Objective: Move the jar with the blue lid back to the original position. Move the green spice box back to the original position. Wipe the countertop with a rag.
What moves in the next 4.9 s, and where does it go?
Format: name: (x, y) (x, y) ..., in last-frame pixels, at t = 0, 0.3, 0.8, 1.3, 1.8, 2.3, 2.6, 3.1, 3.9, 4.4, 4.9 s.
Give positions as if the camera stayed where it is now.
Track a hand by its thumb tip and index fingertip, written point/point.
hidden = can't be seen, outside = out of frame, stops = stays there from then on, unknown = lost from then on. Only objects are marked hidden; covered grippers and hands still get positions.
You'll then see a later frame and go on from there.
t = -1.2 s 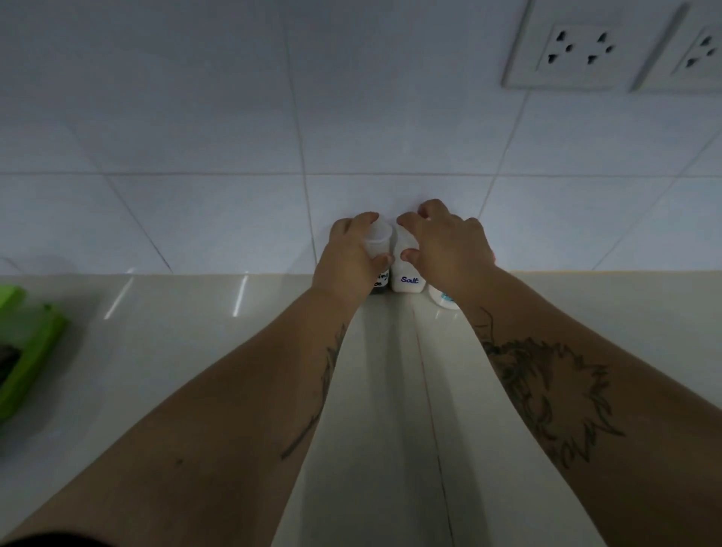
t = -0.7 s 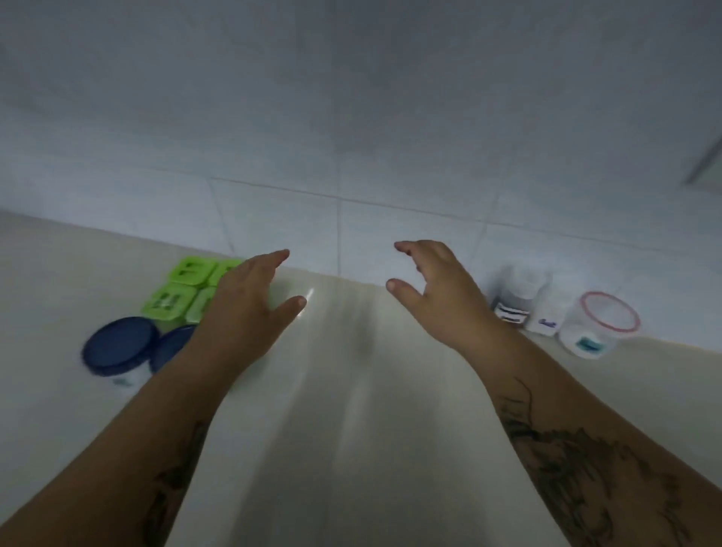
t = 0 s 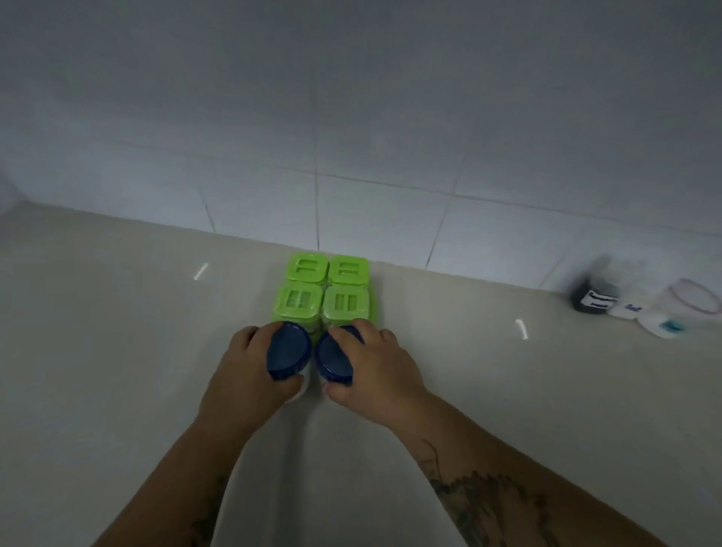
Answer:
white jar with blue lid: (289, 359) (408, 368) (536, 296) (531, 286) (533, 279) (524, 281) stops
white jar with blue lid: (335, 359) (450, 357) (569, 301) (573, 284) (570, 282) (571, 289) stops
green spice box: (326, 293) (326, 293) (326, 293) (326, 293) (326, 293) (326, 293) (326, 293) (356, 294) (456, 286) stops
left hand: (299, 383)/(284, 326) (416, 396)/(398, 331) (542, 313)/(521, 269) (530, 306)/(520, 262) (539, 306)/(532, 251) (390, 277)/(367, 242) (313, 298)/(289, 285) (342, 295)/(339, 289) (447, 288)/(439, 283) (459, 284)/(419, 263) (611, 537)/(562, 464)
right hand: (323, 383)/(333, 323) (436, 369)/(439, 319) (556, 312)/(577, 282) (564, 295)/(573, 276) (563, 303)/(576, 269) (431, 301)/(443, 280) (366, 307)/(387, 299) (386, 308)/(395, 297) (491, 299)/(490, 292) (526, 298)/(528, 294) (668, 492)/(659, 460)

